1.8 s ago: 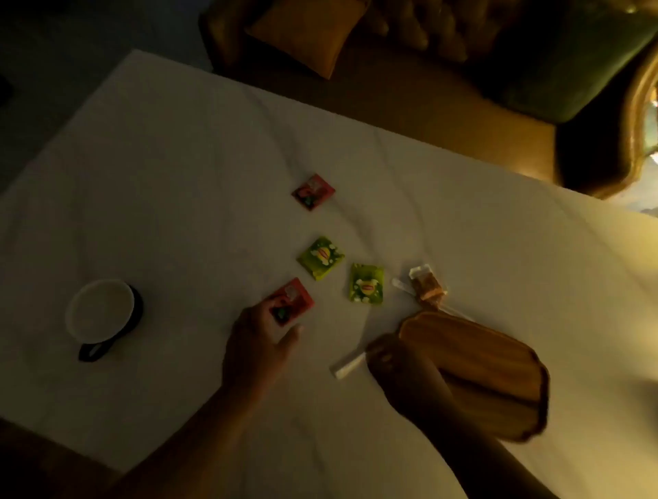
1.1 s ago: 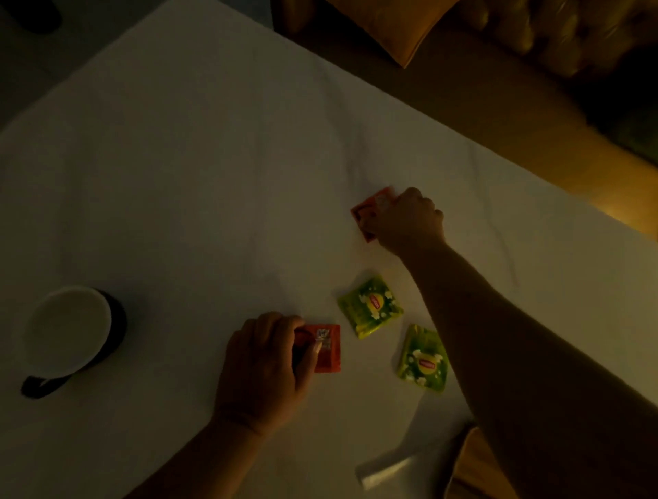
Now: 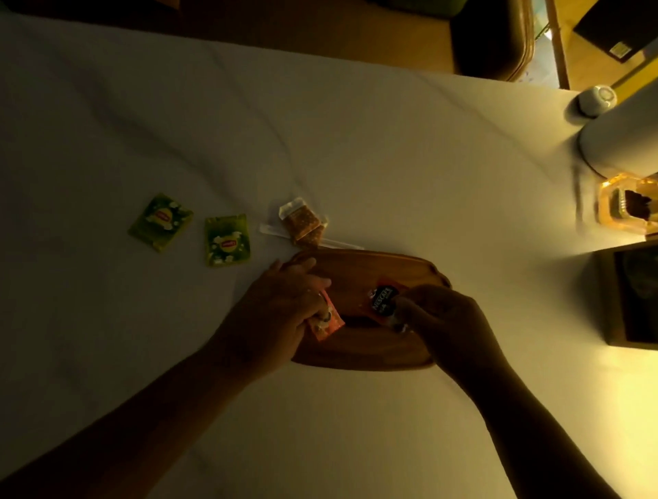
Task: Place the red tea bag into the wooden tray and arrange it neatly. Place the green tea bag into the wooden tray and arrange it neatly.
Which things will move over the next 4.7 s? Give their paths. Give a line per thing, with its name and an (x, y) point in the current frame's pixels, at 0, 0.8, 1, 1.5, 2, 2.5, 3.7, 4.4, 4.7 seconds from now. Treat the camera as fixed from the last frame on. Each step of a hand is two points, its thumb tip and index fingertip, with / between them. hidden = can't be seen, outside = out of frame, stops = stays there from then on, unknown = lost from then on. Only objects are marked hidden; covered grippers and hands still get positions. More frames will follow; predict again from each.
red Nescafe sachet: (321, 314) (309, 296) (312, 293) (314, 286) (315, 287) (313, 275) stops
red Nescafe sachet: (390, 306) (360, 307) (357, 299) (355, 284) (360, 288) (353, 280) (351, 271) stops
green Lipton tea bag: (160, 221) (160, 221) (160, 221) (160, 221) (160, 221) (160, 221) (160, 221) (156, 227) (201, 293)
green Lipton tea bag: (227, 240) (227, 240) (227, 240) (227, 240) (227, 240) (227, 240) (227, 240) (230, 246) (288, 283)
left hand: (303, 318)/(316, 314) (320, 344)/(320, 307) (321, 343)/(318, 303) (325, 329)/(317, 293) (325, 329)/(318, 295) (328, 315)/(317, 278) (265, 274)/(251, 242) (159, 230)/(143, 234) (218, 296)/(222, 305)
right hand: (401, 301)/(393, 307) (361, 307)/(363, 273) (354, 353)/(349, 303) (354, 333)/(351, 287) (371, 344)/(358, 300) (345, 328)/(345, 275) (311, 293)/(310, 252) (224, 239)/(231, 240) (313, 292)/(315, 285)

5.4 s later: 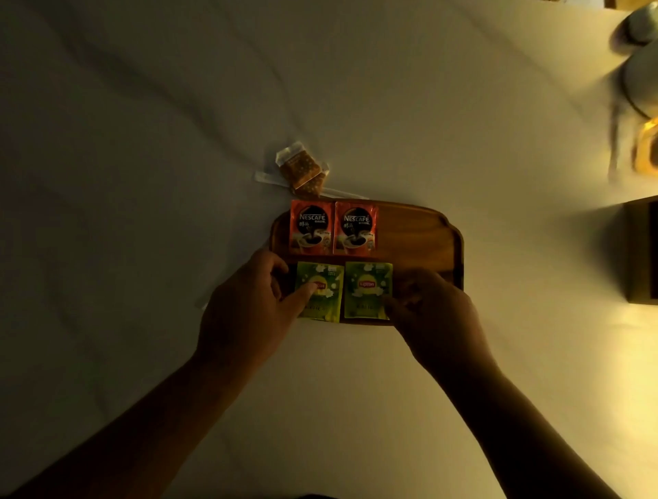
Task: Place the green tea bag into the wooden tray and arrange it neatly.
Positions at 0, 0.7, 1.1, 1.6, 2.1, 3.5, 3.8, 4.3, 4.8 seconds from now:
red Nescafe sachet: (311, 226) (311, 226) (311, 226) (311, 226) (311, 226) (300, 231) stops
red Nescafe sachet: (356, 227) (356, 227) (356, 227) (356, 227) (356, 227) (342, 231) stops
green Lipton tea bag: (319, 290) (316, 285) (314, 286) (300, 286) (296, 285) (304, 291) stops
green Lipton tea bag: (368, 290) (361, 286) (358, 287) (348, 284) (343, 286) (335, 290) (335, 290) (338, 290) (341, 293)
left hand: (314, 282)/(286, 275) (320, 315)/(316, 289) (320, 318)/(316, 286) (305, 328)/(297, 296) (302, 329)/(299, 291) (302, 272)/(298, 235) (299, 285)/(298, 258) (299, 294)/(294, 277) (300, 279)/(295, 243)
right hand: (384, 294)/(391, 281) (365, 323)/(361, 291) (365, 324)/(360, 291) (347, 330)/(340, 296) (340, 336)/(332, 302) (342, 281)/(341, 243) (345, 300)/(343, 268) (351, 315)/(347, 281) (343, 291)/(344, 250)

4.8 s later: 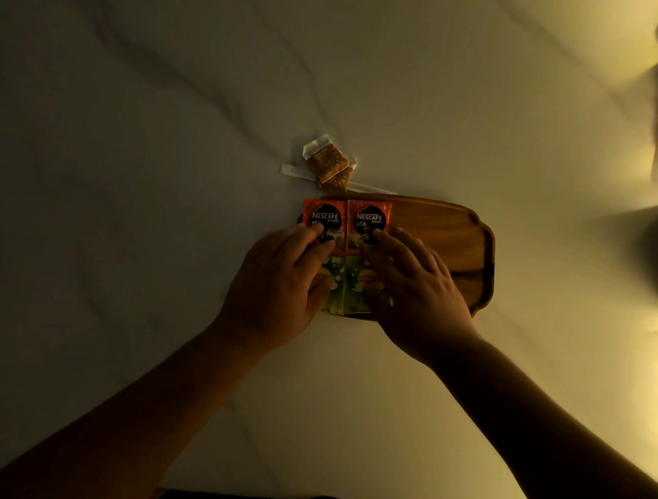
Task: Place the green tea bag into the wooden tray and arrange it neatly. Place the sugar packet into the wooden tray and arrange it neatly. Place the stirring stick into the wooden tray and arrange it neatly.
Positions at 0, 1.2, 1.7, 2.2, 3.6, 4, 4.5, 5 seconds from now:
clear brown sugar packet: (325, 157) (312, 148) (331, 235) (375, 265) (411, 297) stops
clear brown sugar packet: (338, 179) (321, 171) (345, 263) (426, 231) (408, 235) stops
white wrapped stirring stick: (263, 270) (263, 270) (263, 270) (263, 270) hidden (262, 262) (190, 248) (197, 233)
white wrapped stirring stick: (340, 183) (340, 183) (340, 183) (340, 183) (340, 183) (329, 177) (286, 159) (323, 124)
left hand: (326, 274)/(321, 237) (250, 221)/(241, 230) (331, 214)/(331, 216) (376, 234)/(377, 236) (310, 261)/(302, 256) (257, 280)/(249, 270) (178, 270)/(175, 266) (179, 250)/(177, 248)
right hand: (369, 287)/(370, 246) (305, 139)/(328, 149) (344, 264)/(342, 247) (417, 218)/(424, 210) (420, 293)/(437, 317) (334, 167)/(339, 157) (302, 148)/(306, 135) (335, 135)/(335, 135)

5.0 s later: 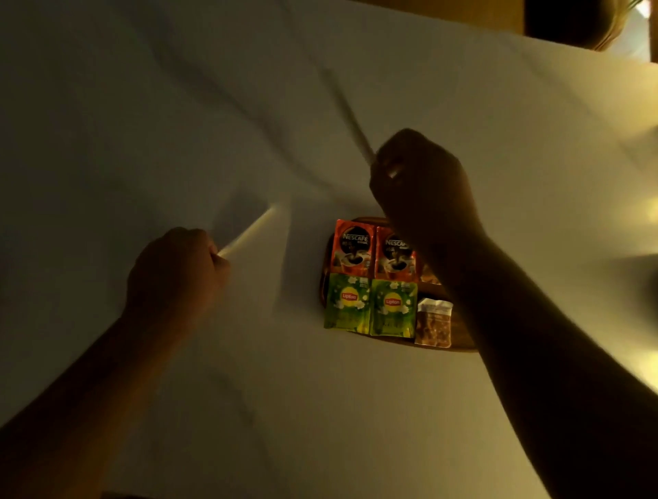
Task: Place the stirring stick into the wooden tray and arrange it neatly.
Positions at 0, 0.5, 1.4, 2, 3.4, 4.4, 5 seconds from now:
clear brown sugar packet: (434, 323) (434, 323) hidden hidden hidden (416, 305) (410, 300)
white wrapped stirring stick: (232, 245) (238, 230) (462, 291) (455, 291) (442, 285) (449, 288) (449, 288)
white wrapped stirring stick: (368, 154) (498, 289) (493, 289) (480, 285) (464, 288) (469, 276) (469, 276)
left hand: (214, 259)/(210, 257) (252, 254)/(230, 251) (488, 290)/(476, 292) (468, 315)/(468, 291) (461, 314)/(461, 286) (422, 304)/(413, 270) (404, 299)/(400, 262)
right hand: (379, 165)/(380, 165) (497, 306)/(497, 313) (499, 306)/(507, 305) (489, 324)/(487, 288) (483, 327)/(481, 290) (439, 301)/(432, 271) (433, 313)/(435, 269)

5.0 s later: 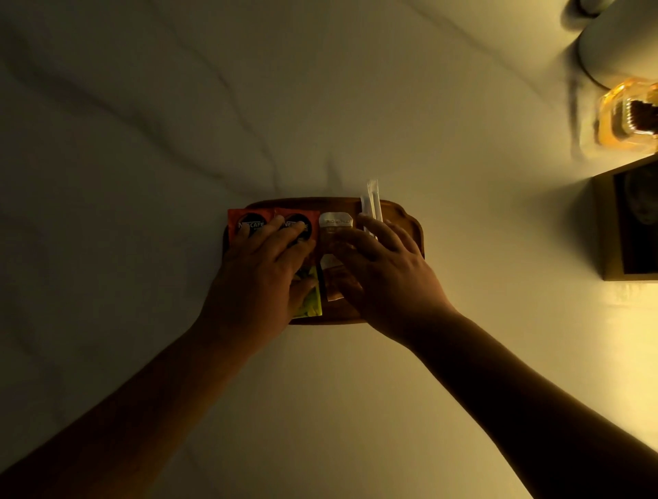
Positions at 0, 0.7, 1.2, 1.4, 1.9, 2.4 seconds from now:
clear brown sugar packet: (335, 278) (343, 280) (348, 285) stops
wooden tray: (324, 260) (324, 260) (324, 260) (324, 260) (337, 260) (508, 274)
left hand: (309, 279)/(304, 242) (301, 334)/(302, 301) (285, 278)/(277, 251) (215, 248)/(207, 239) (233, 227)/(236, 231) (474, 179)/(450, 193)
right hand: (346, 287)/(337, 242) (346, 327)/(337, 292) (358, 256)/(366, 220) (417, 244)/(429, 224) (440, 275)/(438, 269) (557, 362)/(553, 356)

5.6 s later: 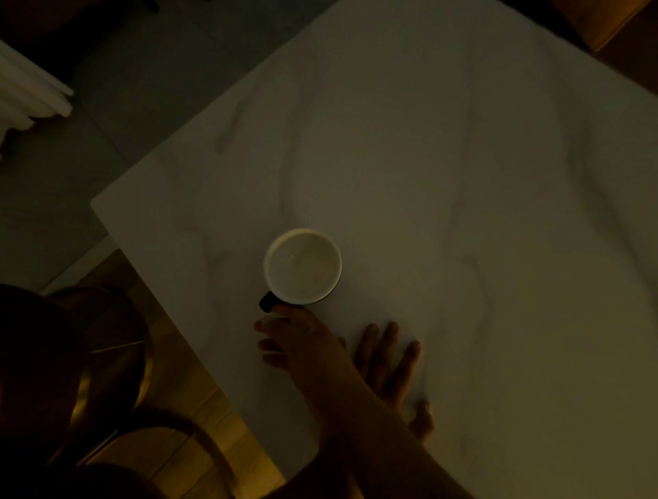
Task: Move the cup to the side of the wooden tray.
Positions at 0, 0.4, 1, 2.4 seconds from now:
dark cup with white interior: (302, 266) (316, 261) outside outside
right hand: (262, 322)/(261, 312) (290, 305)/(288, 311) outside outside

